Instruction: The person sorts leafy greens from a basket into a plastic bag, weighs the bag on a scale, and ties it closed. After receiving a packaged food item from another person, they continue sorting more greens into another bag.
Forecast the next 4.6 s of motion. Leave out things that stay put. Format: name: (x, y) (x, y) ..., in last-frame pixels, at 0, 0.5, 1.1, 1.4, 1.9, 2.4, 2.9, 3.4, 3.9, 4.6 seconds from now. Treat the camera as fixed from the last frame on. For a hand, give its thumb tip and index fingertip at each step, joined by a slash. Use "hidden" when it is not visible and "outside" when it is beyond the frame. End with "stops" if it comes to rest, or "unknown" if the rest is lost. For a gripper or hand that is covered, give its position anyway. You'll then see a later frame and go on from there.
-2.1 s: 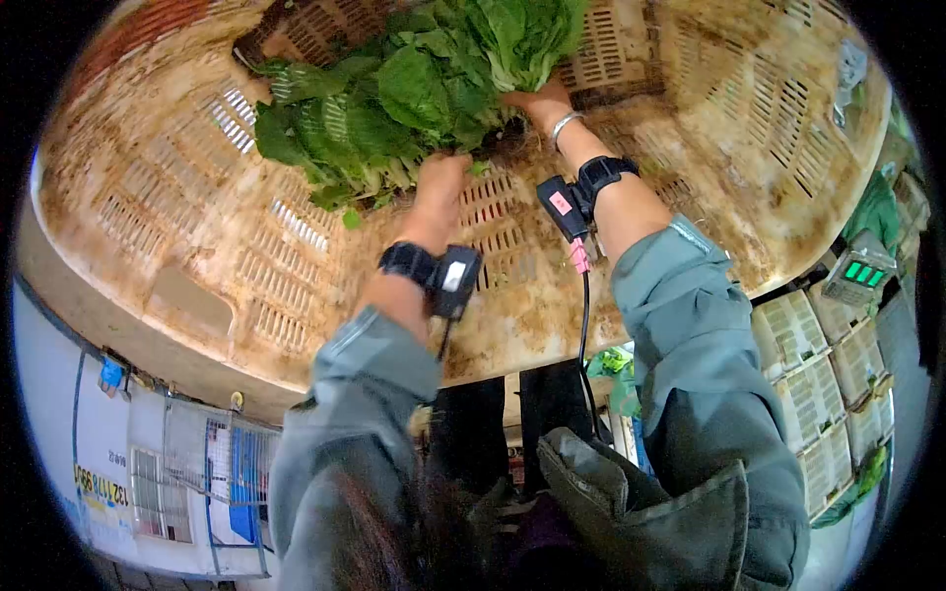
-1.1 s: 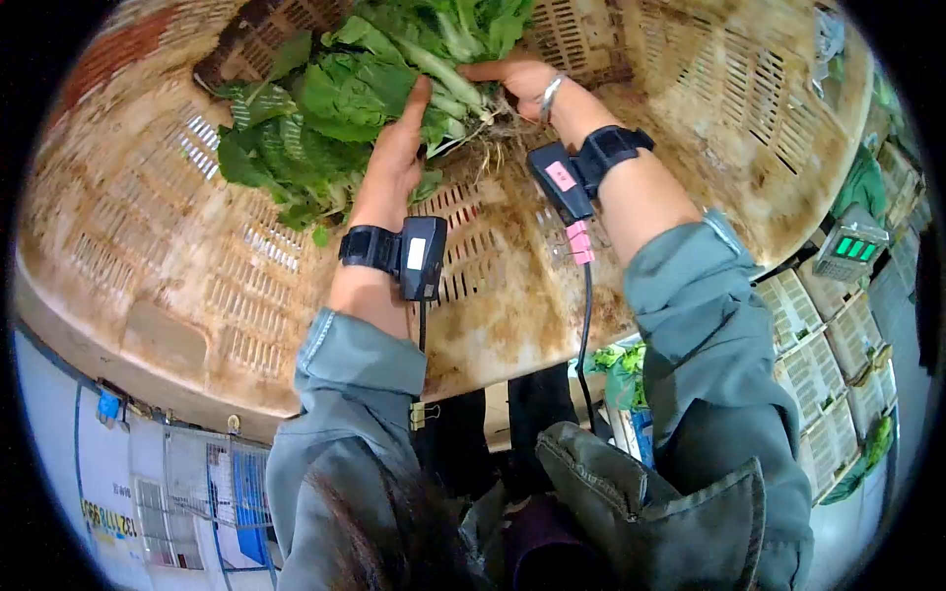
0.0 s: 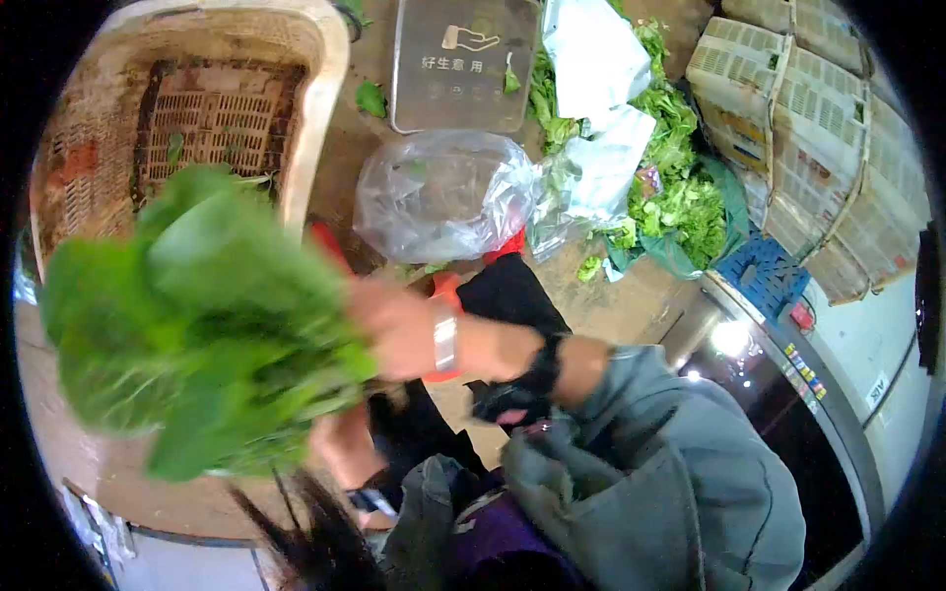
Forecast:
bunch of leafy greens: (207, 325) (450, 196) (470, 211) (479, 204) (485, 217) (474, 203) (490, 181) (456, 188) (475, 189) (471, 195)
clear plastic bag: (446, 195) (446, 195) (488, 192) (499, 193) (568, 189) (488, 200) (468, 185) (466, 194) (470, 200) (467, 203)
left hand: (339, 381)/(336, 343) (498, 215)/(479, 210) (521, 248)/(511, 242) (492, 222)/(505, 178) (501, 208)/(491, 171) (512, 200)/(499, 168) (515, 182)/(497, 150) (500, 205)/(502, 177) (435, 233)/(428, 217) (434, 235)/(438, 229)
right hand: (363, 347)/(328, 309) (497, 198)/(484, 189) (508, 191)/(507, 186) (527, 199)/(529, 190) (585, 203)/(589, 196) (525, 219)/(527, 208) (463, 269)/(459, 258) (458, 284)/(454, 278) (485, 198)/(474, 178) (441, 255)/(437, 248)

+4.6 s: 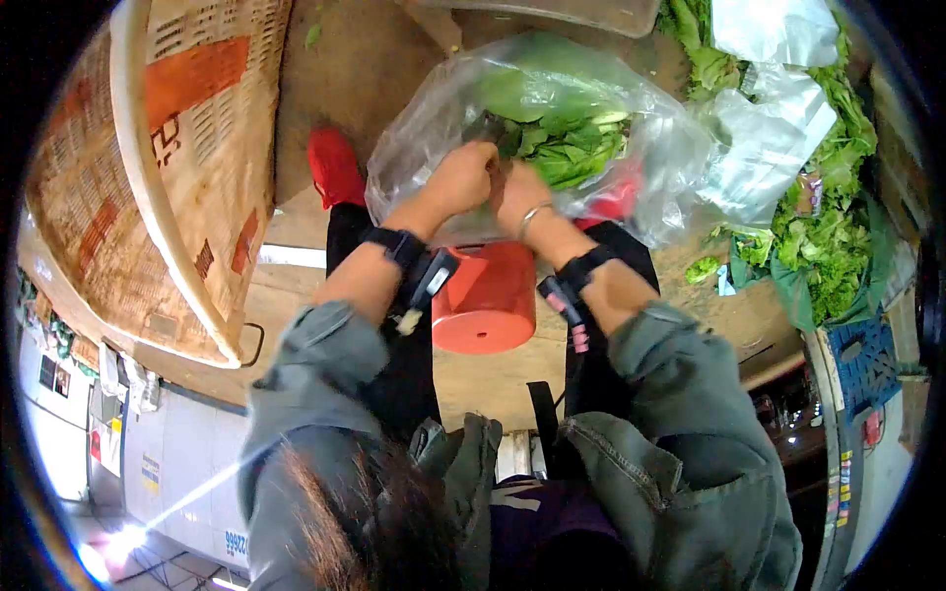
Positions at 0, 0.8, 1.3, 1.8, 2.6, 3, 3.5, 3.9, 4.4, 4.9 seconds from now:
bunch of leafy greens: hidden (109, 270) (229, 175) (213, 185) (168, 171) (171, 156) (194, 172) (199, 191) stops
clear plastic bag: (535, 140) (443, 181) stops
left hand: (476, 180)/(487, 172) (111, 280)/(126, 259) (253, 209)/(266, 211) (225, 206)/(248, 220) (191, 179)/(216, 149) (178, 181)/(208, 163) (228, 206)/(240, 189) (222, 211)/(230, 198) (220, 214)/(230, 199) (204, 222)/(225, 200)
right hand: (486, 212)/(486, 199) (77, 393)/(97, 374) (232, 163)/(252, 117) (240, 133)/(228, 160) (127, 177)/(161, 123) (167, 161)/(169, 100) (167, 112)/(177, 90) (193, 176)/(190, 138) (182, 177)/(204, 120) (192, 171)/(235, 156)

